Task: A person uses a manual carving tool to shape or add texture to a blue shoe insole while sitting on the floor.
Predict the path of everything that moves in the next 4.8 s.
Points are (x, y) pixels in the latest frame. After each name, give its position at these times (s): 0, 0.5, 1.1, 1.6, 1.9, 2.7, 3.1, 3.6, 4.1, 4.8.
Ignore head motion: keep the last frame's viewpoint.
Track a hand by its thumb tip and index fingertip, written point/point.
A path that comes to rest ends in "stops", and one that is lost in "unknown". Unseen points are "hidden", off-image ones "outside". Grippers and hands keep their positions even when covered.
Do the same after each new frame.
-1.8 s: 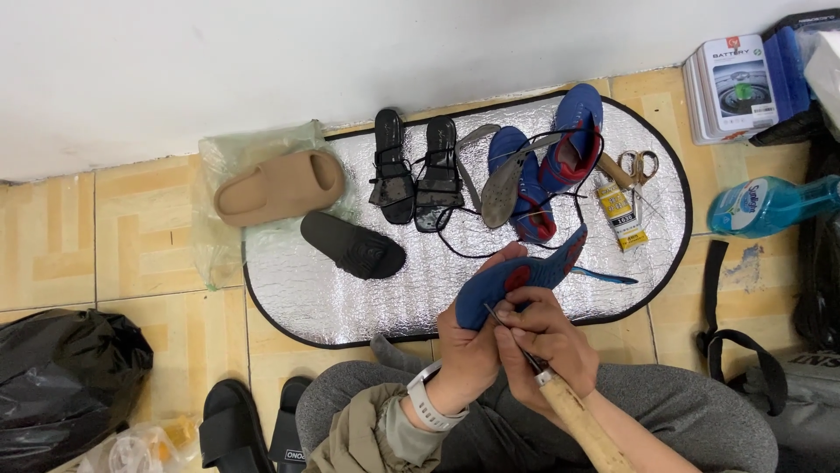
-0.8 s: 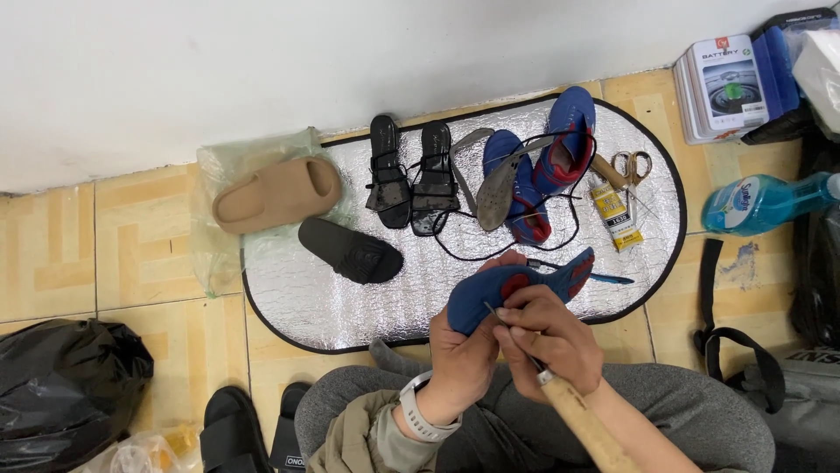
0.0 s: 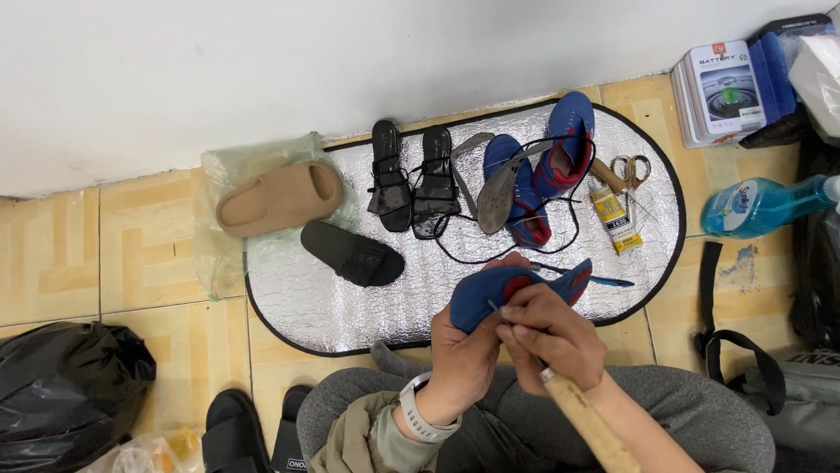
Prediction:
blue and red shoe insole: (516, 284) (495, 301) (499, 299) (507, 309) (513, 335) (480, 356) (475, 357) (479, 354) (487, 356) (486, 356)
wooden-handled carving tool: (564, 397) (599, 375) (629, 341) hidden hidden (640, 346) (630, 347) (620, 354) (632, 342) (638, 339)
left hand: (505, 318)/(504, 286) (512, 324)/(512, 272) (511, 318)/(512, 270) (499, 312)/(484, 275) (503, 324)/(504, 283) (490, 337)/(501, 298) (490, 339)/(501, 300) (494, 333)/(502, 295) (499, 332)/(507, 294) (502, 330)/(507, 292)
right hand: (508, 327)/(523, 336) (523, 307)/(544, 316) (542, 293)/(565, 294) (591, 468)/outside outside (545, 314)/(552, 315) (535, 317)/(546, 320) (526, 312)/(538, 317) (544, 301)/(551, 307) (544, 310)/(551, 314)

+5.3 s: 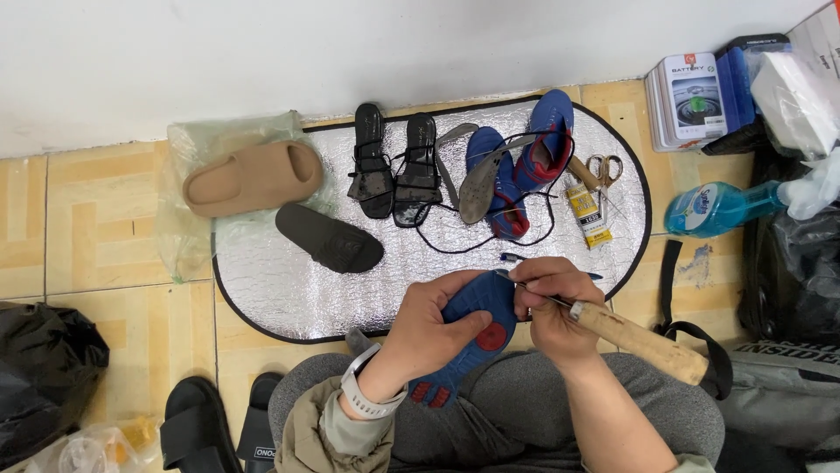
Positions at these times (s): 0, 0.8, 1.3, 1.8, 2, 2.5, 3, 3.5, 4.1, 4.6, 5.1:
blue and red shoe insole: (469, 339) (468, 341) (477, 270) (501, 260) (499, 256) (501, 258) (502, 261) (494, 270) (493, 268) (497, 269) (504, 268)
wooden-handled carving tool: (609, 328) (609, 329) (571, 362) (548, 356) (545, 352) (549, 348) (545, 355) (565, 353) (561, 348) (553, 358) (533, 372)
left hand: (483, 315)/(490, 277) (487, 320)/(496, 286) (473, 286)/(464, 256) (478, 289)/(486, 266) (482, 298)/(479, 265) (474, 295)/(475, 273) (477, 296)/(476, 256) (471, 298)/(475, 275) (480, 303)/(488, 282) stops
right hand: (528, 288)/(531, 293) (534, 287)/(539, 291) (511, 308)/(535, 313) (475, 307)/(497, 313) (474, 306)/(496, 311) (480, 283)/(493, 289) (487, 294)/(508, 307) (495, 299)/(519, 309) (492, 296)/(514, 307) (492, 295)/(513, 311) (477, 308)/(497, 321)

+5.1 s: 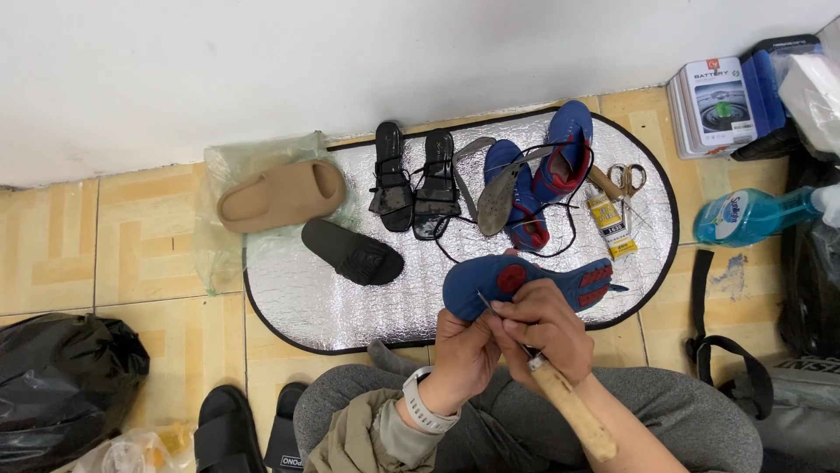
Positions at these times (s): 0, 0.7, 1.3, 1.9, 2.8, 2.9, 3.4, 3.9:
blue and red shoe insole: (522, 280) (514, 281) (516, 277) (508, 275) (508, 264) (507, 264) (502, 263) (498, 261)
wooden-handled carving tool: (551, 384) (571, 361) (546, 375) (540, 380) (561, 365) (562, 356) (550, 360) (538, 362)
left hand: (495, 314)/(500, 293) (499, 313)/(504, 291) (491, 311)/(499, 290) (493, 310)/(502, 298) (494, 290)/(501, 290) stops
right hand: (495, 320)/(515, 332) (510, 299)/(529, 314) (492, 315)/(507, 328) (485, 321)/(503, 332) (497, 317)/(518, 325) (499, 312)/(516, 317) (481, 324)/(499, 328) (474, 324)/(492, 331)

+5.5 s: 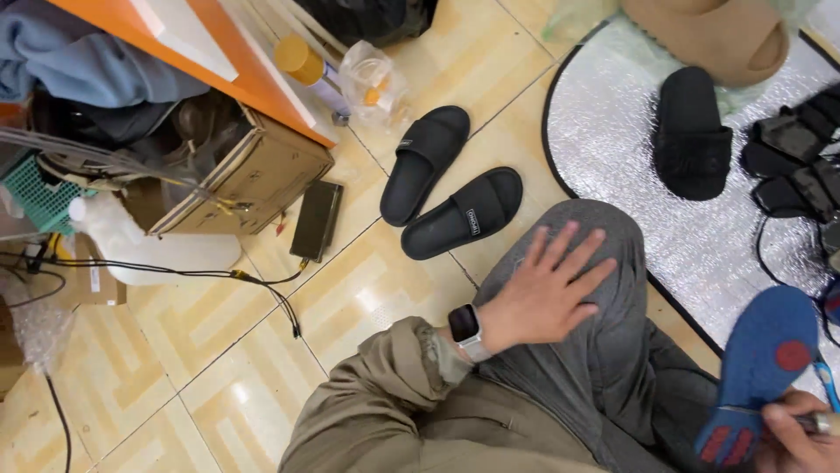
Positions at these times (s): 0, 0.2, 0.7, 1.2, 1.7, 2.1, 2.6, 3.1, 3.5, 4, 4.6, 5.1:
blue and red shoe insole: (761, 371) (781, 380) (834, 404) outside outside outside outside outside outside outside outside outside
wooden-handled carving tool: (820, 423) (837, 437) outside outside outside hidden hidden outside outside stops
blue toothbrush: (827, 381) (827, 381) (827, 381) (827, 381) (827, 381) (827, 381) (827, 381) (827, 381) outside outside outside outside
left hand: (597, 313)/(618, 268) (509, 302)/(499, 269) (466, 276)/(465, 257) (748, 420)/(769, 363) outside outside outside outside outside outside outside outside

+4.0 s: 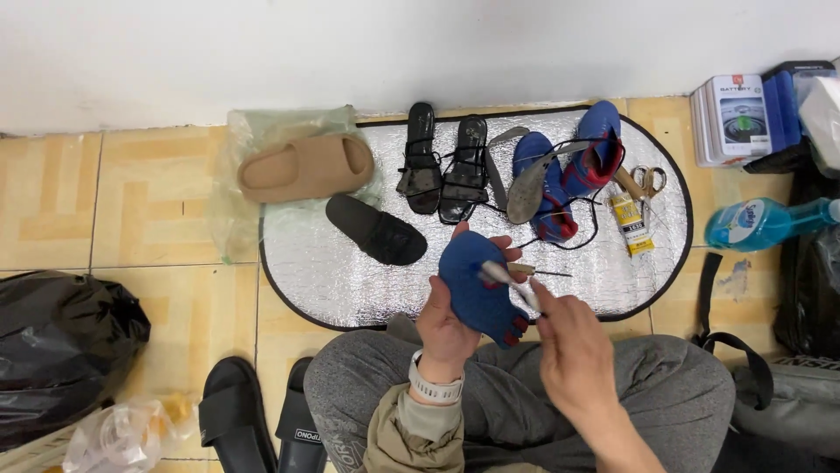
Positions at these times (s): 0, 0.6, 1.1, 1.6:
blue toothbrush: (522, 292) (529, 266) (516, 307) (519, 339)
left hand: (433, 276)/(466, 224) (428, 290)/(463, 241) (416, 283)/(452, 237) (405, 277)/(435, 231)
right hand: (544, 319)/(539, 282) (544, 314)/(533, 276) (540, 331)/(532, 299) (553, 347)/(539, 322)

